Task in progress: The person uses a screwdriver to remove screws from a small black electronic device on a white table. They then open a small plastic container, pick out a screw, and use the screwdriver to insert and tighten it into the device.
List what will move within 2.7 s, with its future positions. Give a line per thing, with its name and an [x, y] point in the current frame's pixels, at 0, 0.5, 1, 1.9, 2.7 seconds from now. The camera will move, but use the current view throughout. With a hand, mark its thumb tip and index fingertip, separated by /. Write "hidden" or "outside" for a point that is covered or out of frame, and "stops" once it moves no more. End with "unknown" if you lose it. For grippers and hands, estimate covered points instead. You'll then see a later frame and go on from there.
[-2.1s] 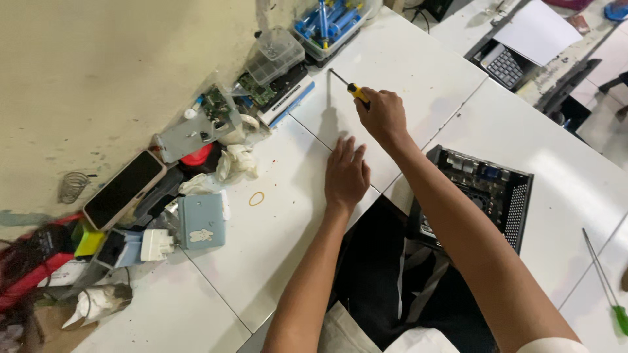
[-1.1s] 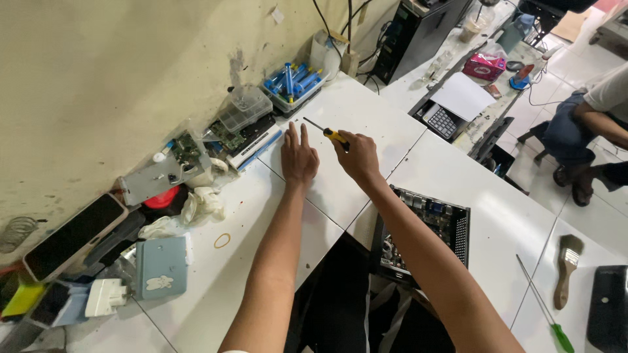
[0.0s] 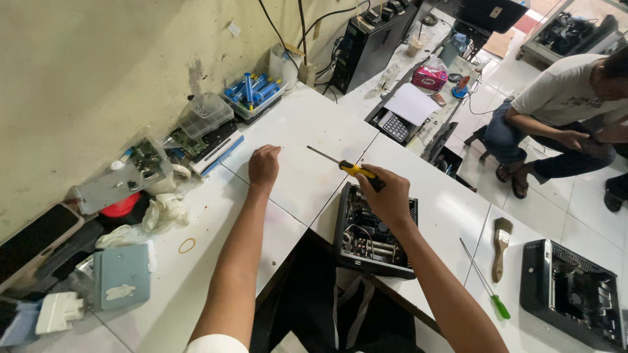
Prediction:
yellow and black screwdriver: [350, 168] [397, 227] [451, 321] [469, 321] [426, 299]
tiny metal screw: hidden hidden [347, 266] [386, 282] [430, 255]
left hand: [275, 149]/[280, 147] [291, 183]/[283, 170] [344, 266]/[342, 233] [376, 284]/[376, 255] [426, 265]/[420, 234]
right hand: [360, 172]/[361, 164] [416, 238]/[419, 229] [490, 350]/[498, 328] [513, 344]/[519, 328] [446, 310]/[425, 308]

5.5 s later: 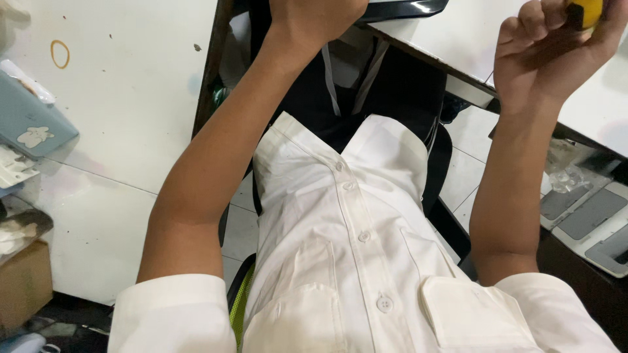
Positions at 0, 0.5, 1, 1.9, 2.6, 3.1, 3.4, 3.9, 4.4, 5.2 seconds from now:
yellow and black screwdriver: [584, 12] [569, 2] outside outside outside outside outside outside outside outside
open black mini PC case: [397, 6] hidden hidden outside outside outside outside outside outside outside
right hand: [616, 2]/[564, 24] outside/[548, 21] outside/[586, 10] outside outside outside outside outside outside outside

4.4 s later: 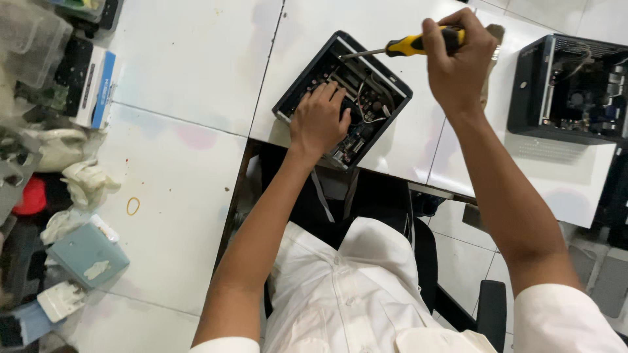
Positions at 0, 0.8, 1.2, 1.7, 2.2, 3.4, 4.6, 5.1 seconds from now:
yellow and black screwdriver: [398, 47] [370, 36] [372, 33] [377, 35] [374, 36] [351, 28] [358, 22] [356, 26]
tiny metal screw: [341, 58] [338, 51] [336, 46] [345, 47] [342, 50] hidden hidden hidden
left hand: [350, 112]/[343, 90] [360, 140]/[351, 90] [374, 134]/[337, 87] [395, 145]/[347, 89] [382, 143]/[353, 89] [382, 141]/[356, 91] stops
right hand: [427, 20]/[437, 36] [377, 14]/[399, 22] [379, 11]/[399, 19] [384, 11]/[405, 19] [378, 15]/[399, 19] [345, 10]/[354, 3] outside [358, 13]/[359, 8]

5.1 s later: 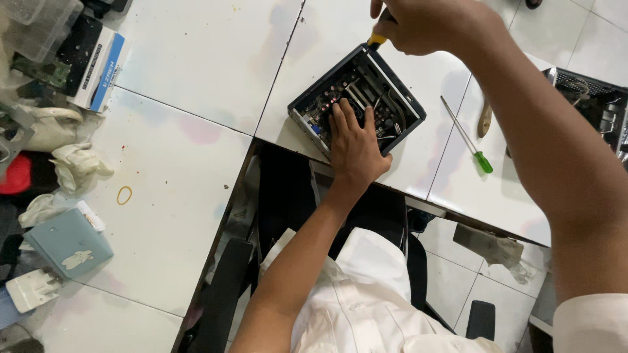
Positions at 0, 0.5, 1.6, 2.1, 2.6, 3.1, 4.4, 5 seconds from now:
right hand: [380, 28]/[381, 23] [391, 27]/[386, 11] [380, 33]/[379, 18] [391, 21]/[384, 13] [386, 31]/[390, 19] [390, 45]/[387, 16] [383, 12]/outside [394, 40]/[380, 15]

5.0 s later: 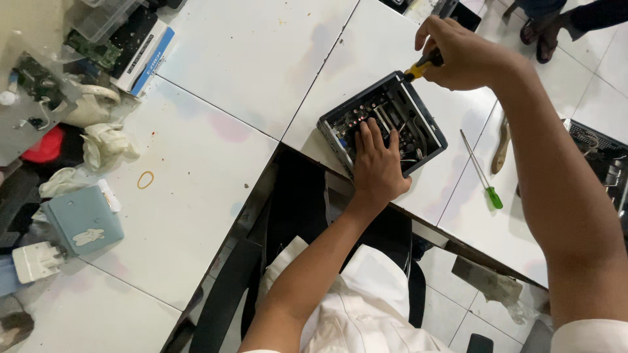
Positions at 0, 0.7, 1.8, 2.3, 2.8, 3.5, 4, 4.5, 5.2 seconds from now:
yellow and black screwdriver: [415, 72] [409, 66] [420, 87] [483, 73] [466, 138] [465, 139] [466, 146] [466, 153] [459, 161]
left hand: [406, 180]/[394, 131] [407, 179]/[394, 132] [409, 180]/[393, 136] [426, 168]/[388, 130] [377, 142]/[373, 124] [378, 138]/[376, 113] [379, 145]/[381, 117] [167, 28]/outside [138, 4]/outside
right hand: [430, 73]/[420, 48] [416, 46]/[420, 39] [447, 60]/[457, 69] [539, 33]/[546, 51] [404, 107]/[415, 101] [408, 109]/[417, 103] [406, 110]/[417, 104] [415, 110]/[427, 110] [416, 112]/[427, 113]

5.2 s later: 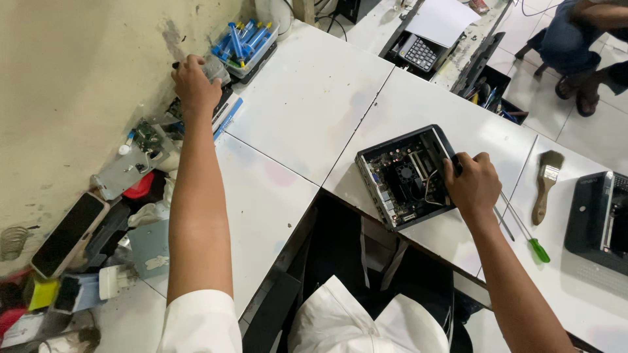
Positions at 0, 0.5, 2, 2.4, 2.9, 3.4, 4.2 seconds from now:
yellow and black screwdriver: [493, 207] [446, 182] [440, 228] [443, 237] [439, 246] [460, 249] [449, 242]
small clear plastic screw container: [212, 71] [270, 87] [408, 214] [410, 225] [409, 228] [393, 218] [389, 220]
left hand: [220, 78]/[203, 64] [277, 101]/[257, 66] [379, 183]/[407, 185] [380, 188]/[399, 197] [377, 199]/[389, 201] [366, 196]/[390, 193] [356, 197]/[380, 194]
right hand: [446, 160]/[458, 161] [388, 157]/[391, 141] [391, 235]/[416, 186] [393, 245]/[417, 195] [394, 249]/[405, 204] [384, 236]/[379, 214] [426, 217]/[420, 206]

